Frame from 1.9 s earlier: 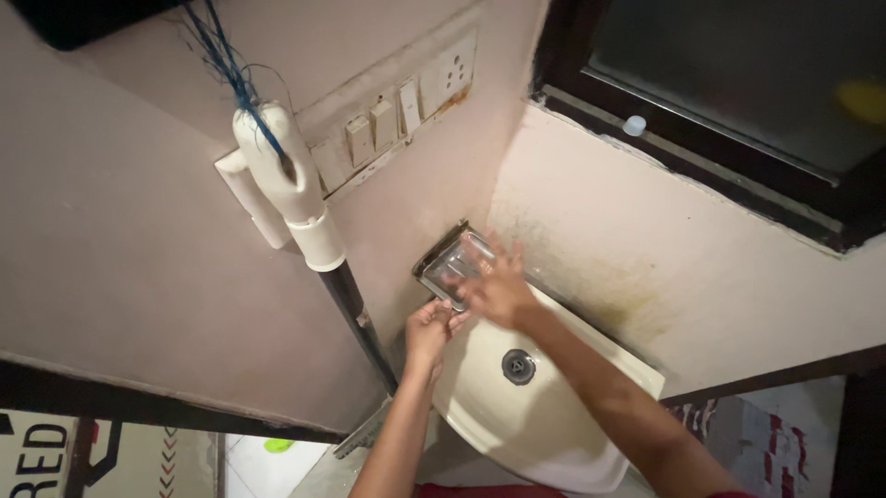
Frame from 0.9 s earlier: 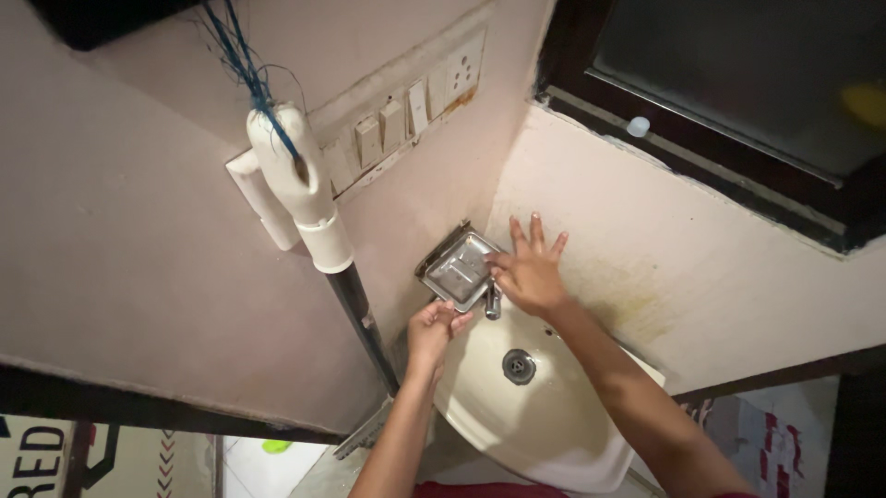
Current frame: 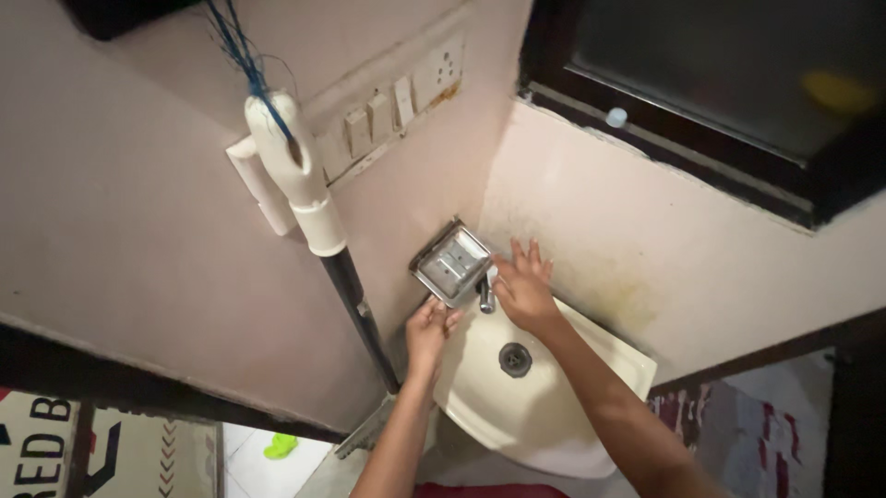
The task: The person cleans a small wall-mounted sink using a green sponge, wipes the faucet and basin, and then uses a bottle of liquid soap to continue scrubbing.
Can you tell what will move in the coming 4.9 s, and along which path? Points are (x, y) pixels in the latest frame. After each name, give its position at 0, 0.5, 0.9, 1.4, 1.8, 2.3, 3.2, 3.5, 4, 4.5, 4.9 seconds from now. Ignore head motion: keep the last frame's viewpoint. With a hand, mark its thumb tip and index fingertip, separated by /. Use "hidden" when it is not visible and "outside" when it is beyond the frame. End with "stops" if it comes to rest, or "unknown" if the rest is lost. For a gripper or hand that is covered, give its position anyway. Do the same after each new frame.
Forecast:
green liquid soap pump bottle: hidden hidden hidden hidden hidden (385, 155) (385, 155) (388, 145) (331, 160) (205, 349) outside
left hand: (441, 305)/(450, 298) (516, 372)/(513, 369) (521, 441)/(516, 377) (388, 427)/(389, 368) (260, 398)/(265, 348) (248, 341)/(255, 294) (302, 196)/(328, 167) (310, 186)/(336, 159) (300, 183)/(329, 160) (241, 323)/(281, 328) (245, 492)/(317, 468)
right hand: (496, 285)/(492, 261) (559, 352)/(564, 345) (544, 408)/(552, 369) (432, 411)/(449, 365) (293, 423)/(314, 368) (248, 362)/(266, 314) (325, 157)/(364, 145) (358, 142)/(395, 137) (293, 158)/(334, 153) (161, 349)/(228, 324) outside

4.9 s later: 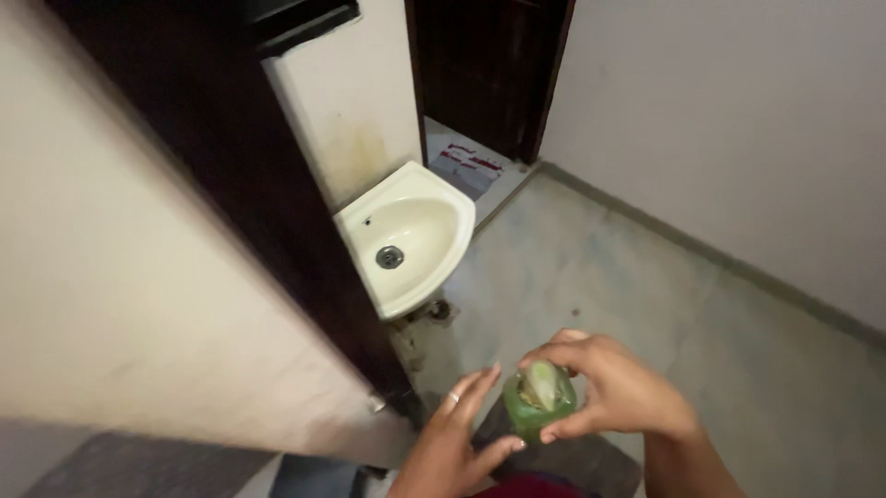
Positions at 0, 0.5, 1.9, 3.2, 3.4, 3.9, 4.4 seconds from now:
green liquid soap pump bottle: (540, 398) (530, 265) (425, 178) (405, 170) stops
left hand: (517, 448)/(493, 373) (531, 299)/(502, 260) (465, 210)/(429, 205) (422, 327)/(418, 325) (404, 398)/(395, 393) outside/(304, 497) (190, 495)/(171, 475)
right hand: (546, 441)/(523, 365) (544, 286)/(519, 250) (431, 189)/(421, 170) (435, 317)/(432, 311) (410, 388)/(407, 381) (345, 485)/(320, 497) (231, 486)/(187, 489)

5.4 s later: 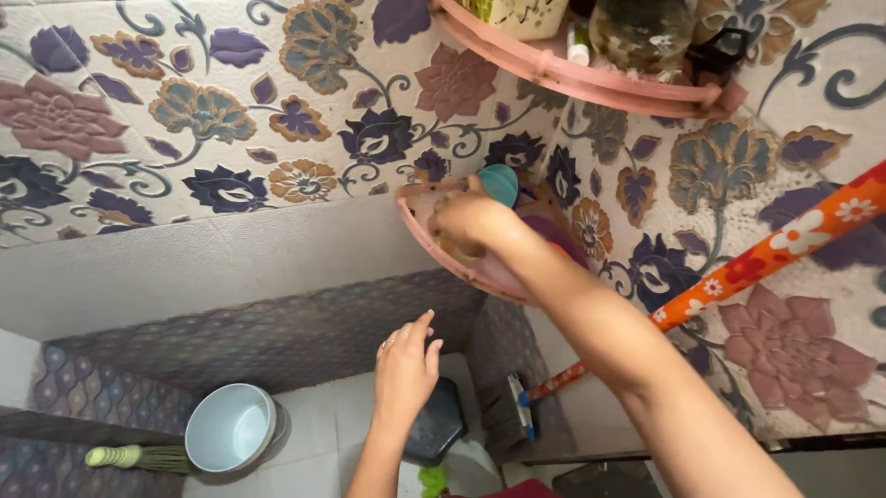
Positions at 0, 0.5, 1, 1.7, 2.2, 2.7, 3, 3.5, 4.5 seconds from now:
yellow-green and orange soap pieces: hidden hidden hidden (452, 291) (570, 431) outside outside outside (754, 251)
left hand: (437, 342)/(430, 313) (434, 345)/(428, 315) (434, 343)/(430, 314) (429, 266)/(463, 257) (497, 363)/(570, 377) outside outside (774, 384)/(827, 368) (644, 264)/(637, 248)
right hand: (471, 252)/(439, 240) (486, 257)/(453, 246) (470, 255)/(459, 252) (470, 304)/(454, 279) outside/(594, 425) outside outside (883, 418)/(853, 376) (707, 262)/(690, 258)

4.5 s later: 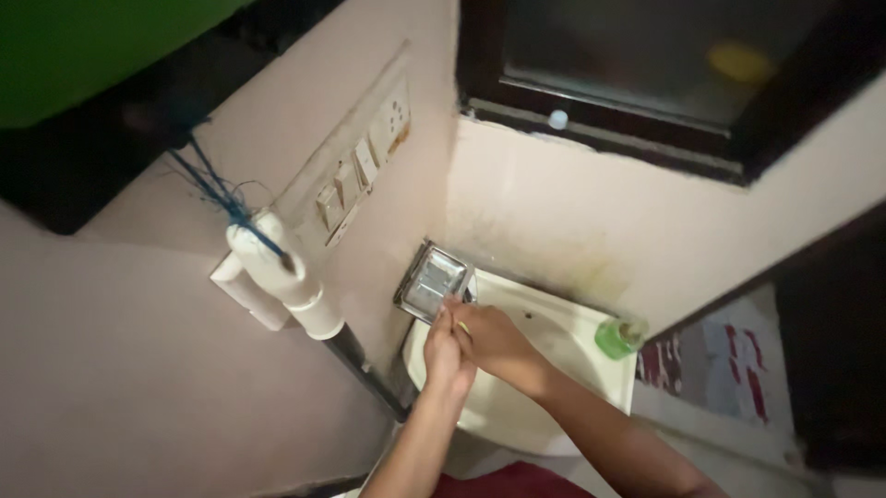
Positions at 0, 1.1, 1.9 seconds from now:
yellow-green and orange soap pieces: (462, 328) (438, 297) (438, 297)
left hand: (442, 310)/(457, 296) (448, 347)/(453, 361) (484, 398)/(480, 416)
right hand: (454, 327)/(447, 315) (462, 290)/(463, 284) (536, 400)/(527, 392)

